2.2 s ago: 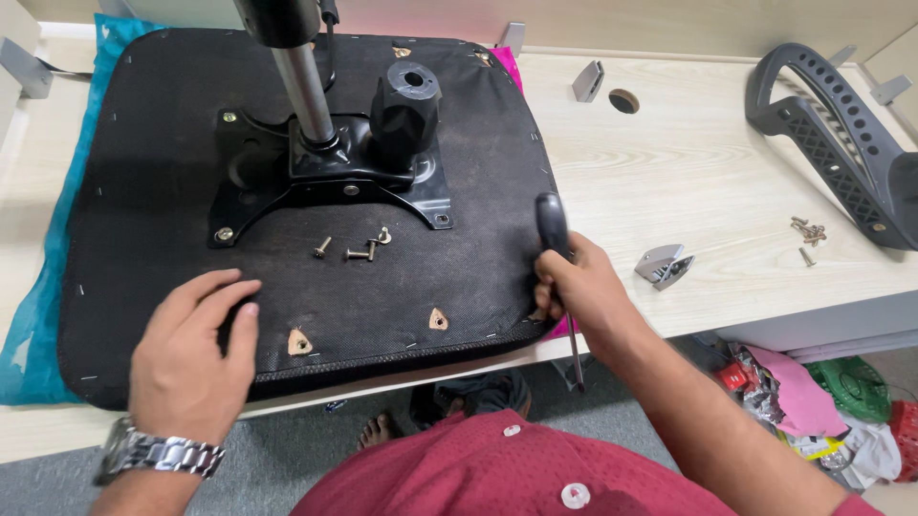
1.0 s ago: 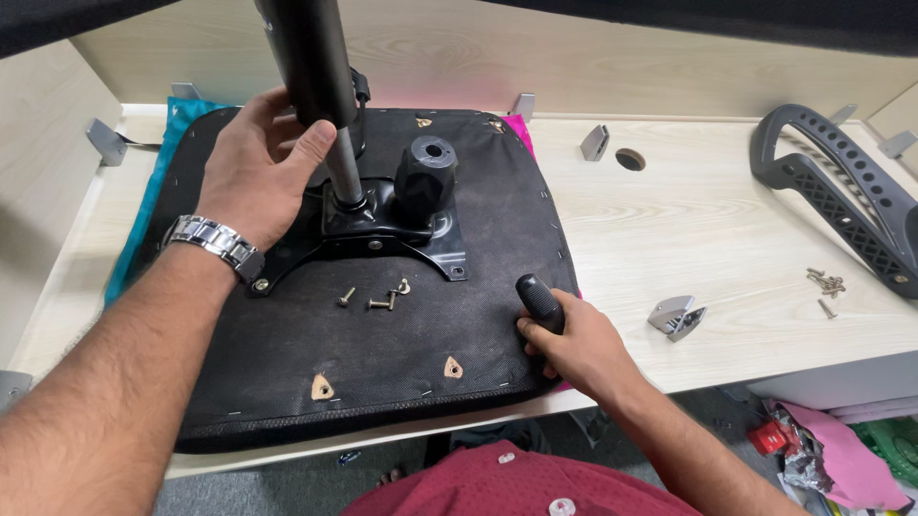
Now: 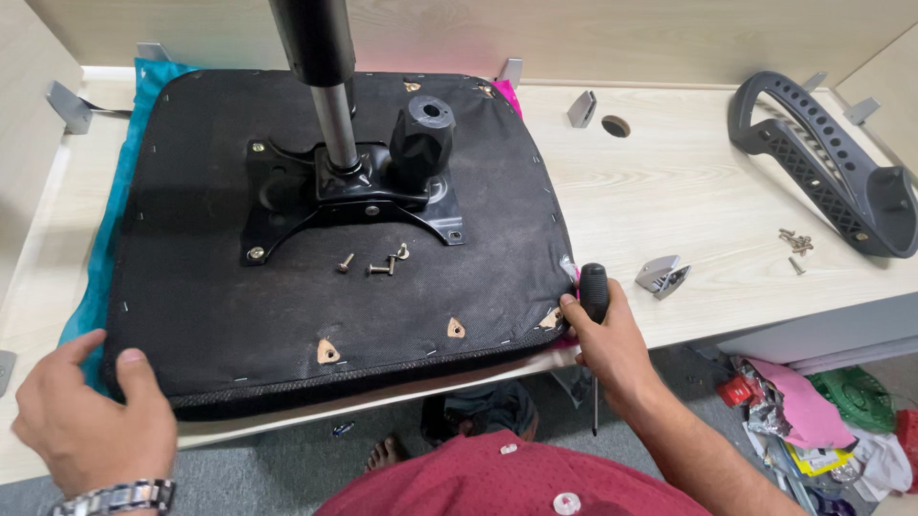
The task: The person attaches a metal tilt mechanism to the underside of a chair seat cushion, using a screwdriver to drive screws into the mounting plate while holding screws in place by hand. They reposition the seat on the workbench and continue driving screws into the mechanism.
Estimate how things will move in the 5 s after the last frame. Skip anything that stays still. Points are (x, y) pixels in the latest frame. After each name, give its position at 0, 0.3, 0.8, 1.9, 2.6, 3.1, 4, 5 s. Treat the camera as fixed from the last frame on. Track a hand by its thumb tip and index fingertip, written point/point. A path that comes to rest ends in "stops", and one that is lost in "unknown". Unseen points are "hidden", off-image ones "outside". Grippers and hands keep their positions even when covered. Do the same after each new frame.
black-handled screwdriver: (594, 315) (593, 338) (589, 335) (580, 341) (528, 346) (542, 353) (581, 325) (573, 329)
black chair seat with tilt mechanism: (341, 222) (351, 226) (345, 223) (356, 219) (360, 242) (366, 246) (399, 237) (379, 233)
left hand: (135, 358)/(103, 350) (118, 339)/(108, 359) (106, 331)/(107, 360) (159, 291)/(116, 329) (239, 341)/(203, 382) (285, 385)/(280, 427) (216, 251)/(142, 203) (223, 290)/(116, 266)
right hand: (567, 299)/(575, 298) (573, 311)/(564, 320) (570, 314)/(559, 321) (559, 308)/(559, 320) (504, 324)/(524, 314) (518, 327)/(532, 319) (553, 309)/(560, 310) (538, 315)/(567, 288)

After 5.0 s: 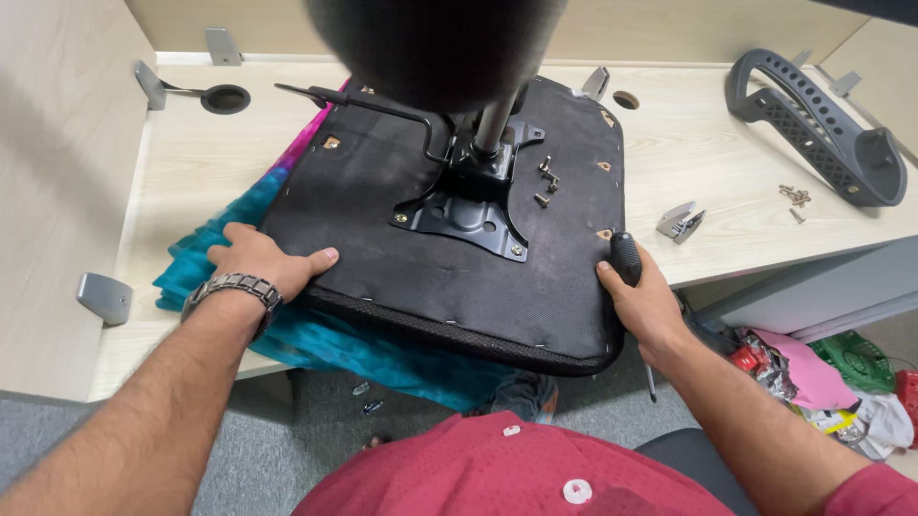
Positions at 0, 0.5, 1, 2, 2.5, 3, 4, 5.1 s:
black-handled screwdriver: (628, 275) (651, 259) (661, 332) (628, 210) (620, 199) (580, 185) (473, 212) (498, 204)
black chair seat with tilt mechanism: (459, 208) (474, 208) (474, 223) (421, 202) (431, 211) (446, 213) stops
small silver screw: (400, 218) (400, 218) (400, 218) (400, 218) (400, 218) (454, 283) hidden hidden
left hand: (336, 260)/(234, 245) (371, 312)/(271, 300) (353, 242)/(298, 262) (360, 303)/(275, 299) (376, 339)/(318, 358) (464, 292)/(457, 272) (470, 286)/(459, 277) (470, 284)/(459, 277)
right hand: (602, 265)/(617, 245) (624, 255)/(634, 244) (627, 315)/(637, 316) (603, 207)/(615, 199) (592, 195)/(600, 196) (553, 180)/(544, 200) (465, 254)/(467, 222) (455, 240)/(484, 215)

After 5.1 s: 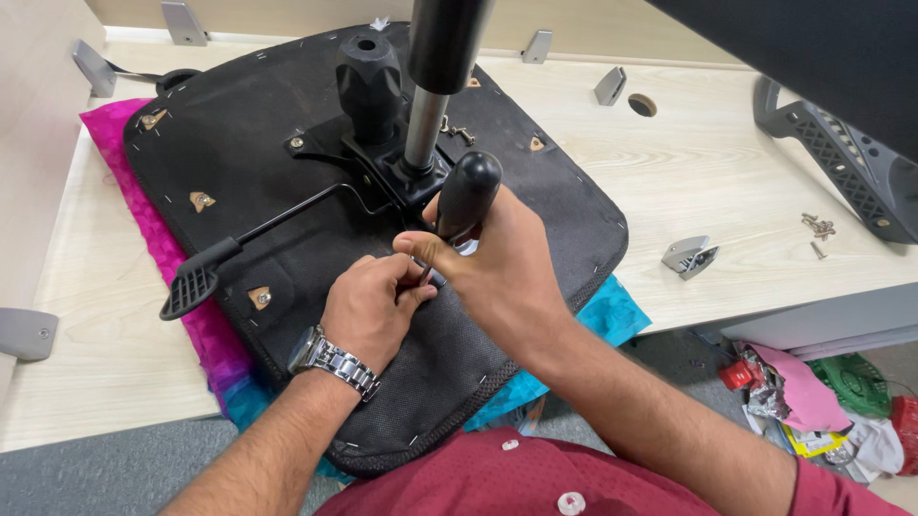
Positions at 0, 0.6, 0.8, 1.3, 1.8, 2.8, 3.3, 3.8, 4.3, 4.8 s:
black-handled screwdriver: (460, 205) (466, 186) (465, 183) (458, 187) (468, 184) (474, 171) (461, 171) (460, 182) (446, 224) (418, 230)
right hand: (405, 245)/(443, 217) (426, 230)/(438, 205) (425, 228)/(428, 206) (390, 192)/(420, 213) (393, 171)/(426, 212) (427, 151)/(447, 169) (397, 172)/(436, 190) (390, 183)/(431, 202) (370, 203)/(406, 223) (393, 285)/(413, 246)

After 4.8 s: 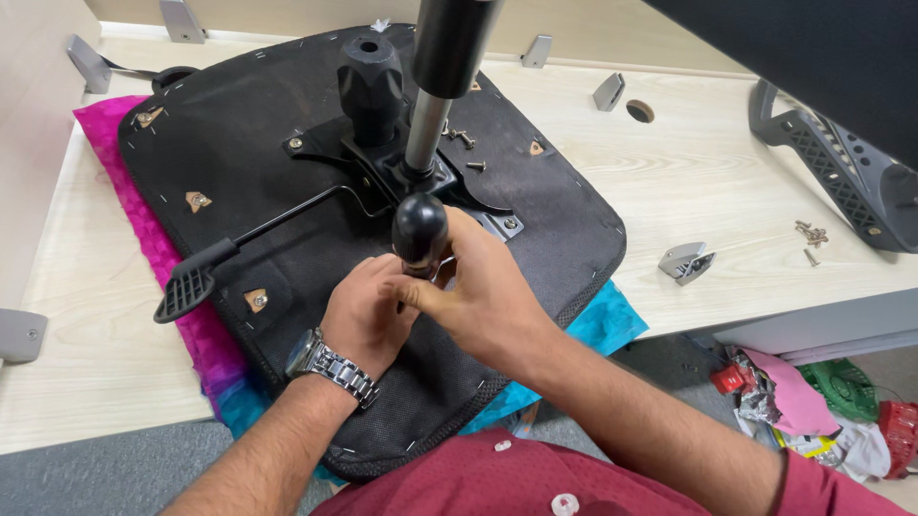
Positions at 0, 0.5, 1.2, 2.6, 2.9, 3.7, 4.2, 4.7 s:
black-handled screwdriver: (419, 236) (429, 196) (442, 181) (455, 186) (450, 183) (460, 186) (467, 194) (454, 185)
left hand: (420, 297)/(429, 275) (436, 294)/(416, 284) stops
right hand: (394, 291)/(414, 252) (389, 247)/(419, 217) (413, 232)/(429, 193) (413, 232)/(443, 196) (420, 226)/(436, 190) (412, 232)/(443, 193) (410, 227)/(447, 192) (409, 233)/(450, 197)

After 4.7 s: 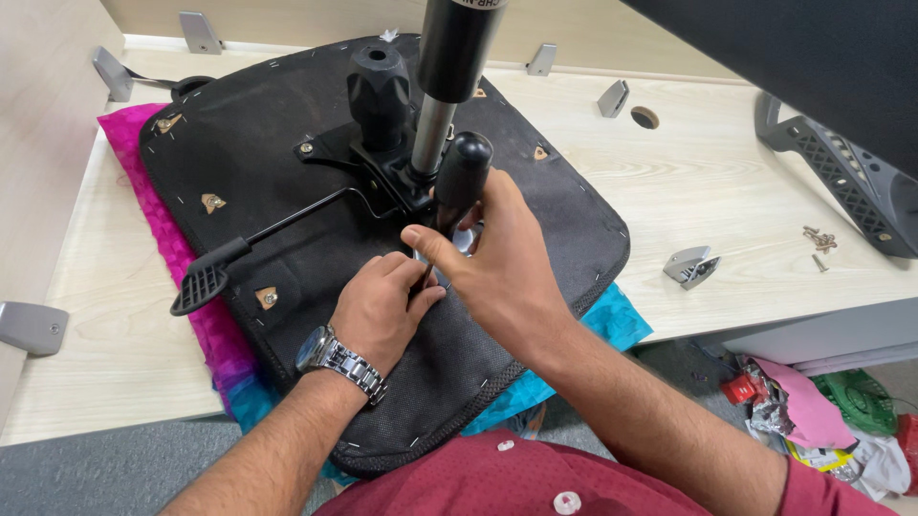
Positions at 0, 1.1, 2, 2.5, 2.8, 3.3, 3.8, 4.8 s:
right hand: (413, 234)/(453, 199) (424, 225)/(457, 196) (423, 219)/(451, 176) (421, 223)/(439, 185) (426, 225)/(449, 175) (426, 220)/(453, 176) (425, 223)/(456, 170) (428, 223)/(458, 194)

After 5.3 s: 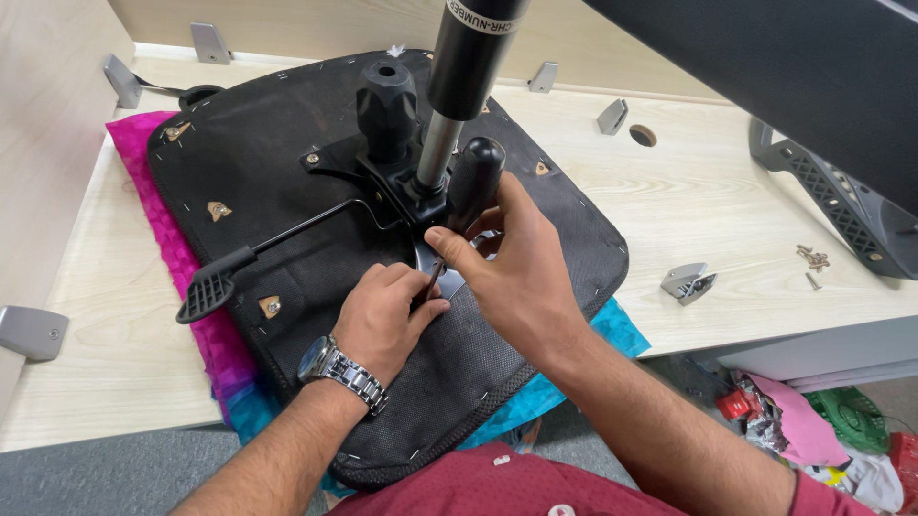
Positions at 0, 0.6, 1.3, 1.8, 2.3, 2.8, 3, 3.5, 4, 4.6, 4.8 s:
right hand: (432, 238)/(459, 201) (434, 237)/(455, 187) (447, 233)/(472, 169) (438, 230)/(466, 189) (432, 234)/(457, 174) (434, 234)/(455, 194) (445, 233)/(461, 162) (441, 236)/(454, 172) (440, 228)/(463, 183) stops

